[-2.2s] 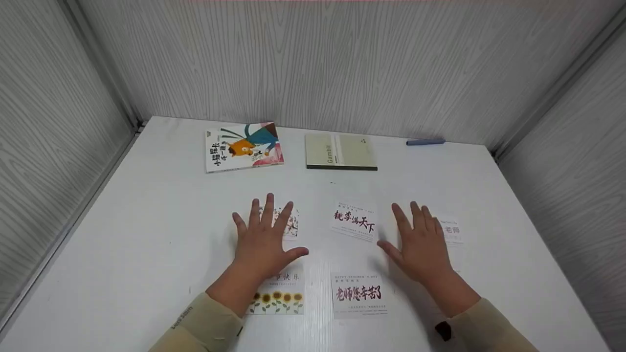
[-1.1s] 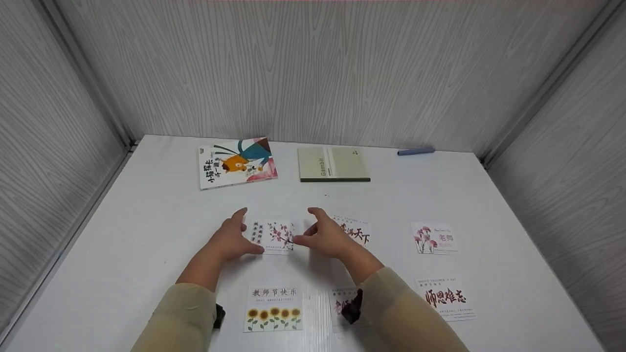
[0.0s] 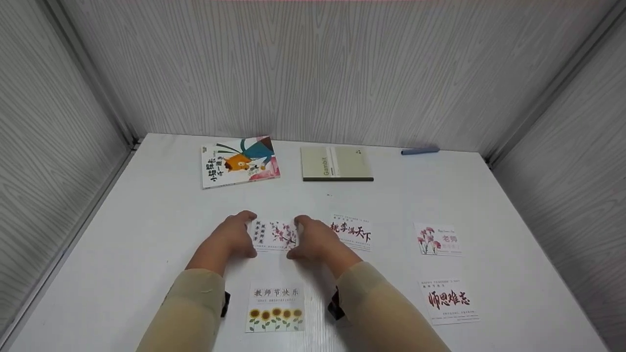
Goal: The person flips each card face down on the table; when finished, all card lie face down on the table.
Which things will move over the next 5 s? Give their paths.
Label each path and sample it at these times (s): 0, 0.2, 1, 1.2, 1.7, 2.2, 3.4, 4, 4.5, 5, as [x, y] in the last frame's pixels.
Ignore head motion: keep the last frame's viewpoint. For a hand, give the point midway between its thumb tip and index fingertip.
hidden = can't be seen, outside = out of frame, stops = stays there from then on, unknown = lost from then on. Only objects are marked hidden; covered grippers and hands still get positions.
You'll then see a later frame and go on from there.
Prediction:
plum blossom greeting card: [273, 235] [273, 234] [270, 235] [270, 234] [279, 234] [287, 230] [295, 221] [289, 220] [285, 223] [278, 231]
left hand: [251, 229] [251, 229] [250, 228] [250, 229] [269, 229] [289, 227] [293, 204] [279, 201] [267, 207] [257, 224]

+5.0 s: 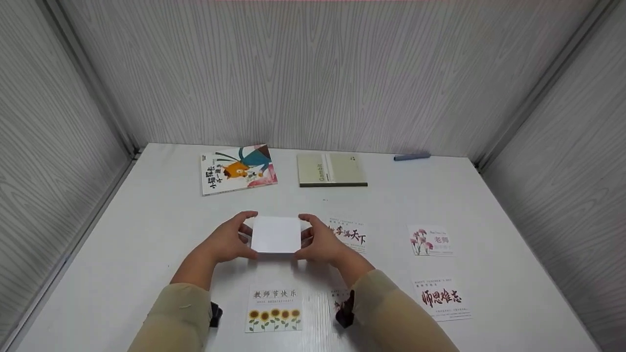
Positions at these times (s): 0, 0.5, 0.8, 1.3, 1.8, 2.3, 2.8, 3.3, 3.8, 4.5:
left hand: [256, 229] [259, 230] [259, 229] [258, 228] [258, 228] [254, 226] [251, 226] [250, 225] [258, 220] [319, 222]
right hand: [293, 231] [294, 230] [295, 228] [294, 229] [294, 228] [294, 228] [304, 221] [352, 210] [360, 227] [361, 231]

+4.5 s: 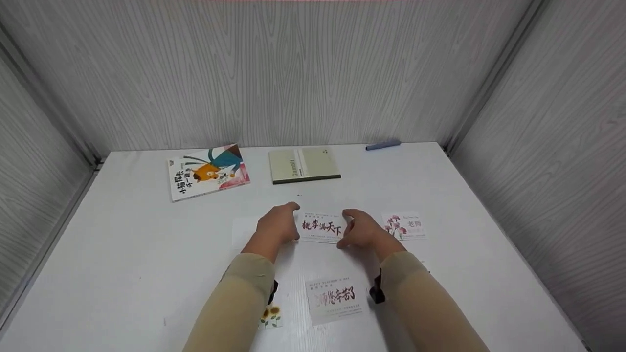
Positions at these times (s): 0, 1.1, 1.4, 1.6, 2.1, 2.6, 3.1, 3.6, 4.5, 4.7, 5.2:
red calligraphy card (桃李满天下): [321, 228] [324, 227] [323, 226] [324, 226] [321, 225] [324, 222] [327, 221] [332, 220] [342, 213] stops
left hand: [294, 218] [298, 215] [300, 214] [299, 214] [297, 222] [303, 221] [309, 221] [334, 214] [341, 205] [344, 207] [335, 198]

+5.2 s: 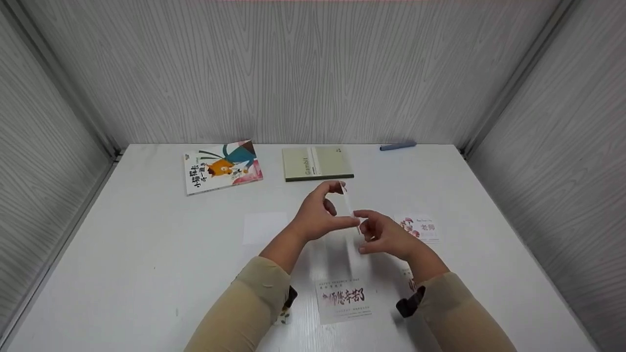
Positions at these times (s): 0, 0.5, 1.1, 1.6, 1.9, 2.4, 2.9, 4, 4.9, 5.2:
red calligraphy card (桃李满天下): [353, 212] [349, 215] [348, 214] [346, 221] [346, 224] stops
left hand: [348, 198] [344, 200] [335, 203] [327, 216] [324, 221] stops
right hand: [351, 226] [352, 226] [361, 217] [362, 217] [361, 220] [361, 220] [360, 220] [360, 221] [361, 221] [372, 214]

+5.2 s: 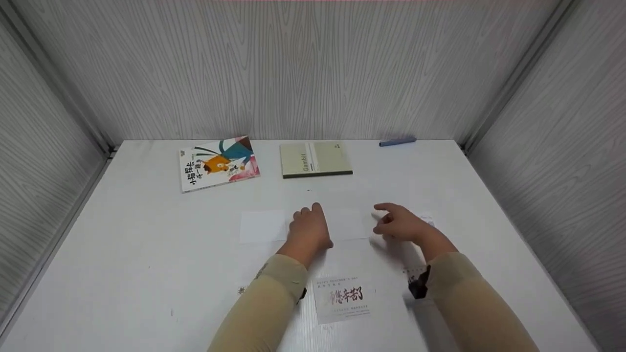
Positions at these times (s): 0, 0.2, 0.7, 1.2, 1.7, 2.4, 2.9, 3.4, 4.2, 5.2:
left hand: [320, 221] [320, 221] [319, 222] [329, 220] [388, 227] [395, 226] [396, 221] [396, 221] [397, 221] [402, 216]
right hand: [371, 212] [396, 202] [430, 214] [428, 222] [428, 221] [427, 220] [432, 222] [436, 221] [438, 223] [437, 213]

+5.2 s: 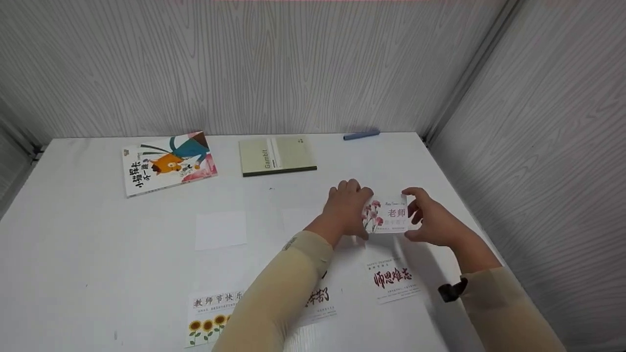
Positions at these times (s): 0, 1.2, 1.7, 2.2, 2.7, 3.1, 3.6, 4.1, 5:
left hand: [366, 211] [385, 195] [386, 190] [376, 191] [366, 202] [365, 215] [365, 220] [365, 216] [327, 193]
right hand: [399, 207] [384, 206] [381, 212] [388, 214] [397, 208] [395, 209] [394, 210] [393, 211] [404, 214]

